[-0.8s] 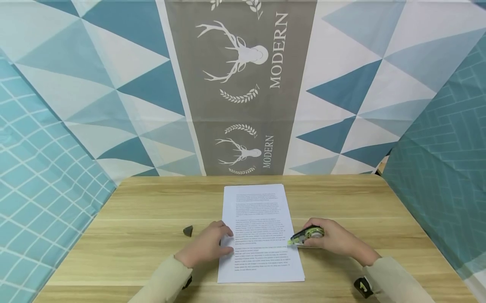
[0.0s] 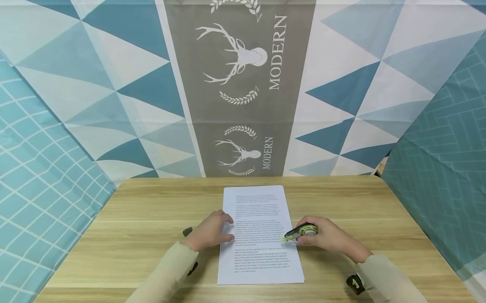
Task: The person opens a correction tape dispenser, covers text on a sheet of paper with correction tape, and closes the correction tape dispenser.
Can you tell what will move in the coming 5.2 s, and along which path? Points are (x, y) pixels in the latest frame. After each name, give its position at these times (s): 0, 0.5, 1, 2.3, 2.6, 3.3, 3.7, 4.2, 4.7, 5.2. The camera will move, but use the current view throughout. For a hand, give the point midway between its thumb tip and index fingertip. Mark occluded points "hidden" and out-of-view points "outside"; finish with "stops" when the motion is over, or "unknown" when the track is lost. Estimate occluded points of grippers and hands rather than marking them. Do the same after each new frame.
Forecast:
green and black correction tape dispenser: (301, 231) (299, 229) (298, 228) (293, 225) (290, 224) (276, 217) (274, 216) (270, 217) stops
right hand: (293, 238) (290, 235) (289, 234) (286, 230) (283, 229) (270, 222) (268, 221) (264, 223) stops

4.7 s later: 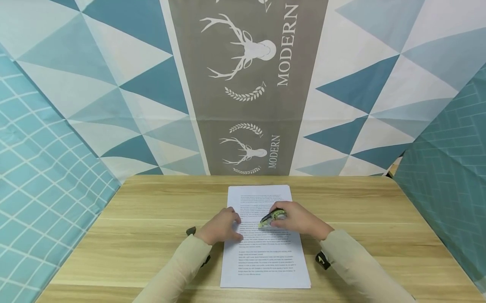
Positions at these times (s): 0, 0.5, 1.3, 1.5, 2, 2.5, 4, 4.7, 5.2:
green and black correction tape dispenser: (273, 217) (274, 217) (280, 220) (280, 220) (279, 220) (277, 220) (283, 220) (288, 220) (293, 220)
right hand: (266, 223) (268, 223) (275, 226) (274, 226) (273, 226) (273, 226) (279, 225) (286, 225) (290, 225)

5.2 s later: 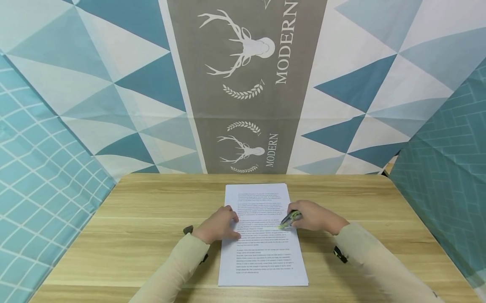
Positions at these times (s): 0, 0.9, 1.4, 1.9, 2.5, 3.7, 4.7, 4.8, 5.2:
green and black correction tape dispenser: (291, 218) (297, 218) (299, 219) (300, 220) (302, 221) (305, 221) (300, 226) stops
left hand: (233, 233) (233, 233) (233, 233) (233, 233) (233, 234) (233, 233) (198, 228) (194, 229) (184, 233)
right hand: (287, 223) (294, 223) (295, 224) (296, 225) (298, 226) (300, 221) (293, 223) stops

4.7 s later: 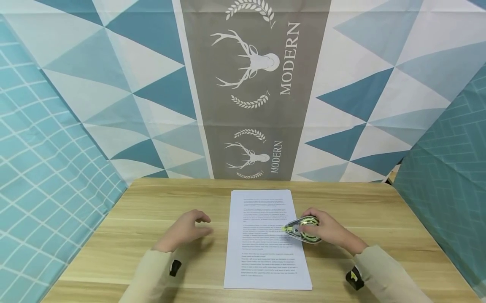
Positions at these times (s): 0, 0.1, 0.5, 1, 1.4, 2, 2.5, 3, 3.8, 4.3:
green and black correction tape dispenser: (303, 229) (303, 230) (304, 232) (304, 233) (302, 235) (302, 231) (301, 228) (297, 228) (288, 228) (284, 229)
small dark dispenser cap: (195, 231) (195, 231) (195, 231) (195, 232) (195, 232) (203, 222) (213, 220) (225, 221) (241, 225) (248, 227)
left hand: (205, 229) (202, 229) (192, 234) (190, 237) (191, 237) (202, 226) (213, 225) (224, 226) (242, 230) (248, 232)
right hand: (296, 226) (296, 227) (298, 228) (298, 230) (298, 231) (295, 225) (296, 220) (293, 219) (285, 221) (281, 222)

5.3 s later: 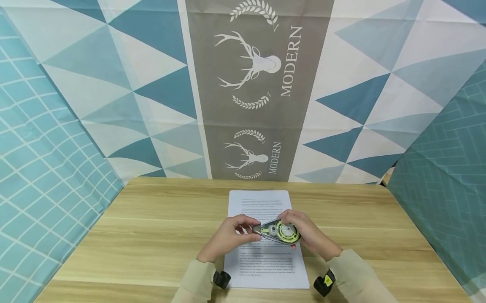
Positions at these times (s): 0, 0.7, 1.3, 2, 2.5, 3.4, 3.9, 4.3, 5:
green and black correction tape dispenser: (279, 231) (278, 232) (277, 232) (275, 233) (276, 238) (286, 228) (290, 225) (291, 223) (294, 222)
small dark dispenser cap: (257, 229) (256, 229) (256, 227) (254, 228) (254, 230) (266, 218) (271, 213) (272, 211) (276, 210)
left hand: (256, 234) (257, 234) (257, 231) (255, 233) (254, 236) (246, 234) (244, 240) (240, 243) (239, 246)
right hand: (276, 224) (274, 225) (274, 224) (272, 226) (273, 232) (282, 221) (288, 218) (290, 217) (293, 216)

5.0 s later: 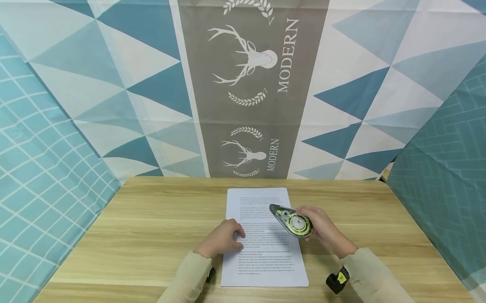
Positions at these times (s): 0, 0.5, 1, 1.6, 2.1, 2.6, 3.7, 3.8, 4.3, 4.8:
green and black correction tape dispenser: (292, 221) (299, 218) (308, 217) (315, 213) (319, 211) (321, 210) (321, 207) stops
small dark dispenser cap: (274, 209) (281, 205) (292, 202) (300, 198) (305, 197) (309, 195) (313, 194) stops
right hand: (292, 214) (299, 212) (309, 211) (317, 208) (321, 206) (324, 206) stops

